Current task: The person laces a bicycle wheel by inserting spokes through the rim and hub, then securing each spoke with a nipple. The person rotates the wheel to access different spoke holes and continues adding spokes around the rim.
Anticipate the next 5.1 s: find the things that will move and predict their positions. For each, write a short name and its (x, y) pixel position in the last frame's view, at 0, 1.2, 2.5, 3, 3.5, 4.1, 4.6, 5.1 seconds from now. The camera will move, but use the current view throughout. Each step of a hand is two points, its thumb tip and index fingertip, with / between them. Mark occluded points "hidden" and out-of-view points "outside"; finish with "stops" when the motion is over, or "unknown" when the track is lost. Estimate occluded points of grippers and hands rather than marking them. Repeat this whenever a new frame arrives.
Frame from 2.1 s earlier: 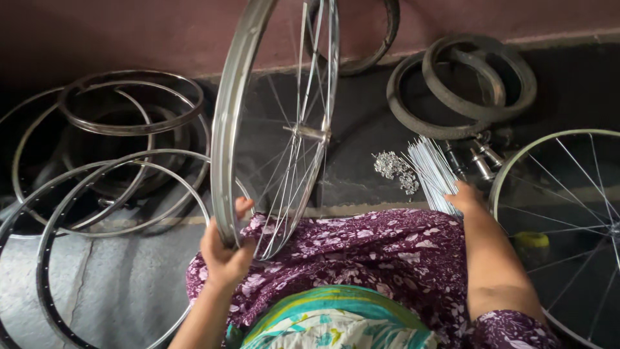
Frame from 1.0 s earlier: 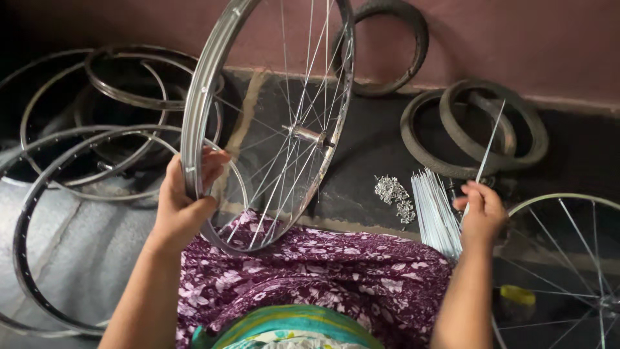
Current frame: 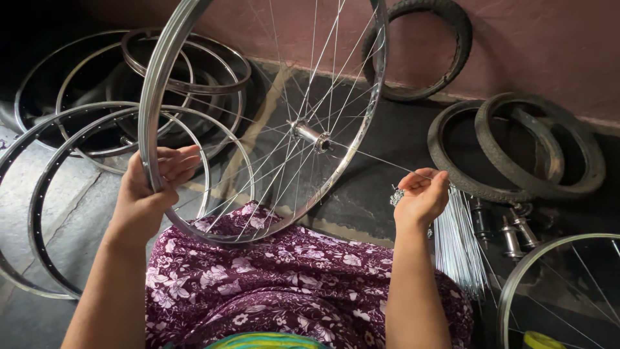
partly laced silver bicycle wheel: (279, 116) (303, 124) (290, 133) (288, 135) (275, 134) (271, 134) (275, 133) (270, 133)
thin silver spoke: (373, 157) (341, 141) (263, 119) (269, 83) (280, 86) (275, 87) (257, 99) (248, 123)
left hand: (173, 202)/(171, 152) (237, 228)/(220, 180) (208, 98)/(206, 97) (286, 57)/(250, 50) (267, 45)/(276, 38) (267, 50)/(270, 32) (235, 74)/(239, 58) (228, 111)/(219, 108)
right hand: (448, 175)/(423, 173) (370, 155)/(364, 151) (341, 159)/(345, 151) (335, 162)/(338, 155) (328, 163)/(332, 155) (324, 163)/(328, 154) stops

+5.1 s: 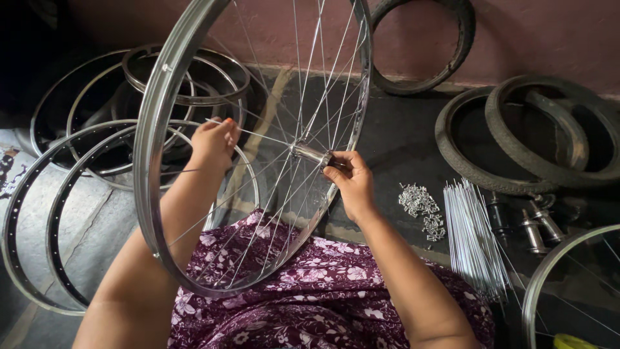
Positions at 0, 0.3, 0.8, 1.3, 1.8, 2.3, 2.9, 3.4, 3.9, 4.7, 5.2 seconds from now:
partly laced silver bicycle wheel: (271, 141) (269, 140) (273, 142) (274, 141) (277, 142) (276, 144) (281, 136) (284, 145) (295, 149) (286, 149) (286, 135)
thin silver spoke: (251, 132) (250, 131) (256, 123) (253, 106) (266, 96) (267, 99) (248, 154) (278, 150) hidden hidden hidden
left hand: (229, 121)/(221, 118) (230, 123)/(227, 120) (244, 113)/(233, 107) (219, 72)/(215, 74) (273, 46)/(235, 20) (247, 32)/(253, 39) (162, 152)/(202, 152) (230, 199)/(231, 145) (251, 225)/(267, 182) (261, 246)/(266, 234) (248, 271)/(249, 263)
right hand: (326, 169)/(331, 157) (325, 170)/(330, 157) (326, 169)/(332, 157) (328, 169)/(332, 159) (328, 171)/(333, 160) (328, 172)/(333, 161) (332, 167)/(338, 154) (299, 155)/(289, 141) (314, 169)/(301, 156) (426, 210)/(423, 208) (406, 198)/(405, 197)

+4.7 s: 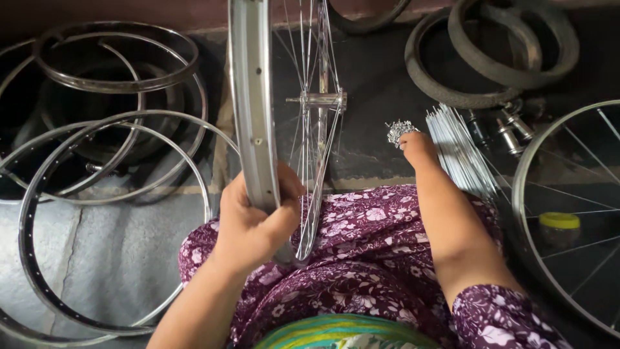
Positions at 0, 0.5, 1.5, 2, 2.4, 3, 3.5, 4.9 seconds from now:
partly laced silver bicycle wheel: (291, 102) (282, 90) (314, 89) (314, 89) (312, 86) (317, 91) (316, 95) (321, 96)
left hand: (291, 208)/(293, 195) (286, 235)/(285, 227) (374, 166)/(369, 158) (351, 161)/(371, 146) (369, 153)/(374, 149) (369, 148)/(375, 142) (367, 149)/(373, 141) (380, 143)/(387, 136)
right hand: (405, 144)/(401, 143) (384, 138)/(382, 137) (345, 239)/(340, 236) (361, 238)/(354, 232) (365, 245)/(356, 241) (437, 196)/(430, 191) (403, 225)/(402, 222) (396, 153)/(388, 146)

